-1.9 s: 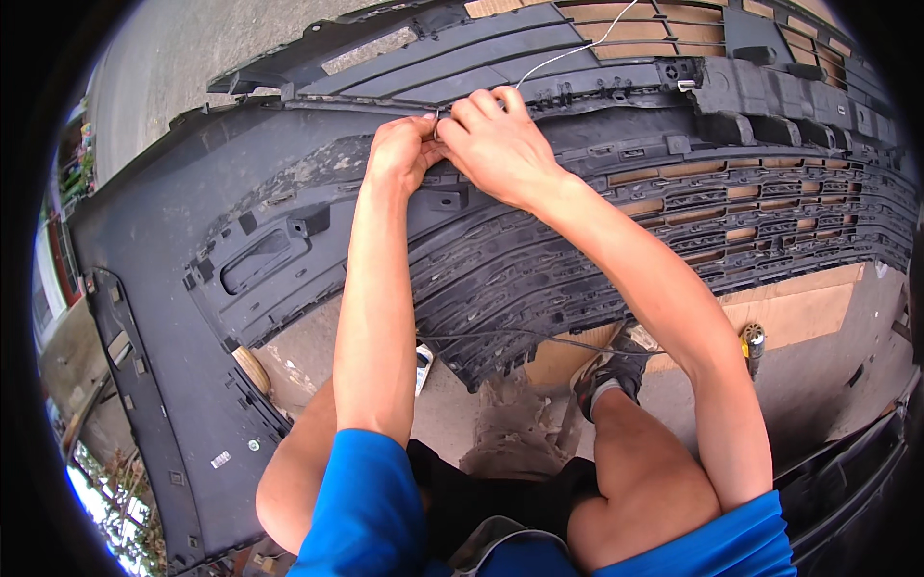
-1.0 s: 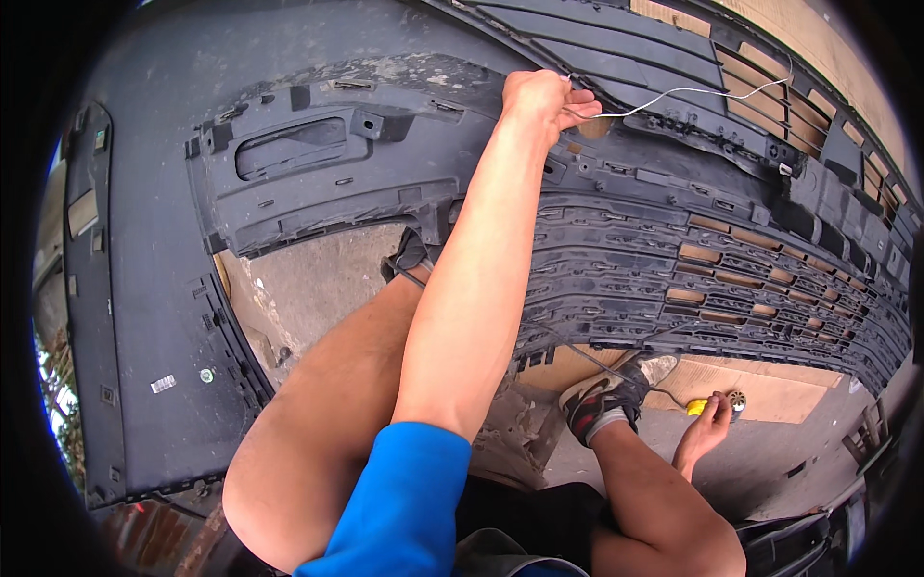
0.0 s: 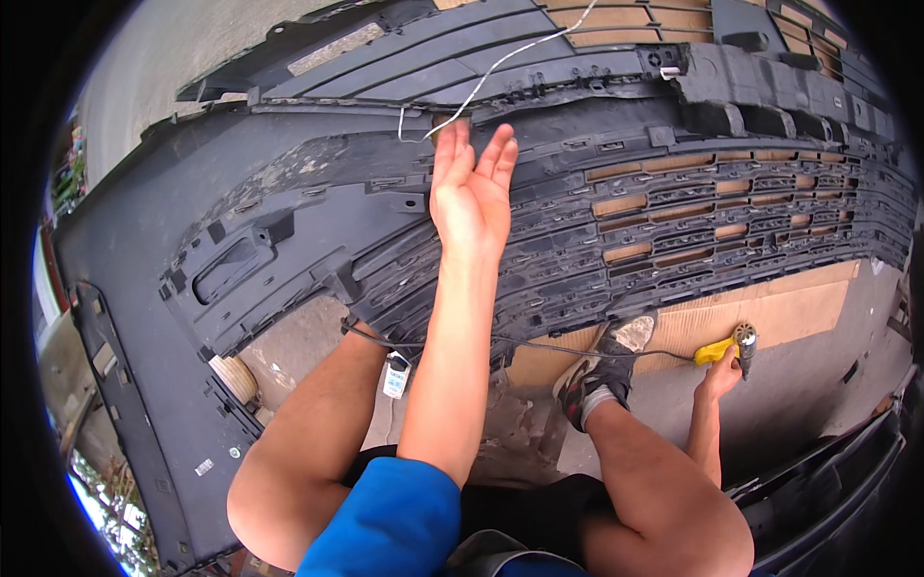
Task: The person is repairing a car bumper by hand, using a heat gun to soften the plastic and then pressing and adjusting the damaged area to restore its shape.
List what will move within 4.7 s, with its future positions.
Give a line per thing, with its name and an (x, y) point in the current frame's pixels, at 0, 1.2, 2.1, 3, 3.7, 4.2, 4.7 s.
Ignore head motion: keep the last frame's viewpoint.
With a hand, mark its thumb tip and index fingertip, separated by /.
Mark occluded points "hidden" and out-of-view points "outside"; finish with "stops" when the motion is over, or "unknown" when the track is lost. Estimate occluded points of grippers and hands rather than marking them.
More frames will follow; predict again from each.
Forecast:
heat gun with yellow handle: (736, 345) (742, 349) (823, 519) hidden hidden hidden hidden
left hand: (468, 143)/(460, 123) (474, 118)/(454, 105) (409, 298)/(423, 289) (409, 396)/(409, 390) (458, 383)/(469, 373) (341, 531)/(342, 521) (614, 359)/(612, 345)
right hand: (733, 346)/(717, 359) (725, 344)/(725, 348) (798, 476)/(814, 460) unknown

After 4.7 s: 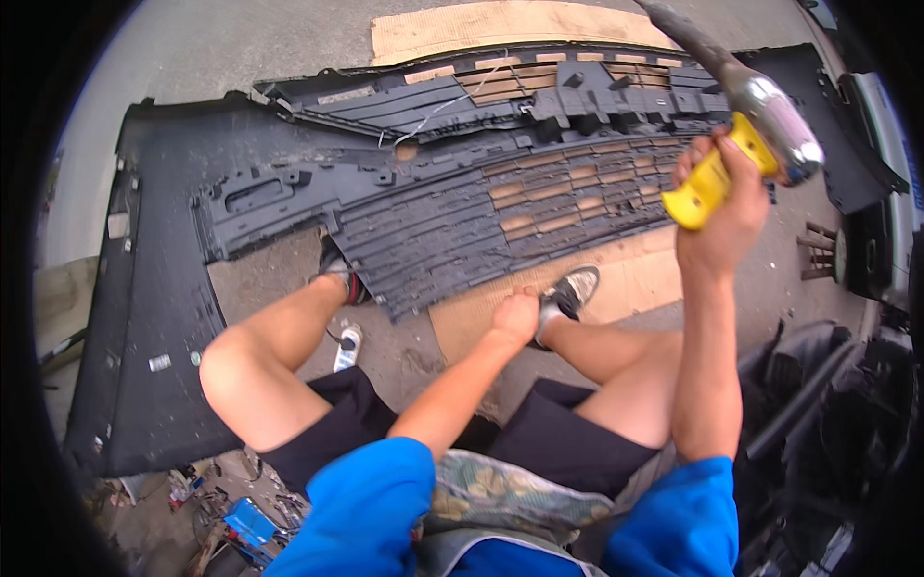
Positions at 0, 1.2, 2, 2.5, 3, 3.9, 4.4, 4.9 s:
heat gun with yellow handle: (751, 133) (692, 98) (786, 98) (605, 177) (537, 156) (524, 155) (508, 149) (507, 151)
thin black plastic welding rod: hidden (514, 293) (371, 260) (420, 186) (415, 156) (412, 151) stops
left hand: (528, 306)/(524, 299) (519, 294)/(516, 296) (363, 271)/(378, 272) (416, 195)/(433, 203) (413, 167)/(411, 175) (416, 165)/(421, 170) stops
right hand: (728, 144)/(717, 138) (670, 114)/(663, 114) (768, 117)/(728, 105) (612, 189)/(599, 199) (542, 167)/(535, 178) (528, 166)/(520, 176) (511, 161)/(501, 172) (511, 163)/(500, 175)

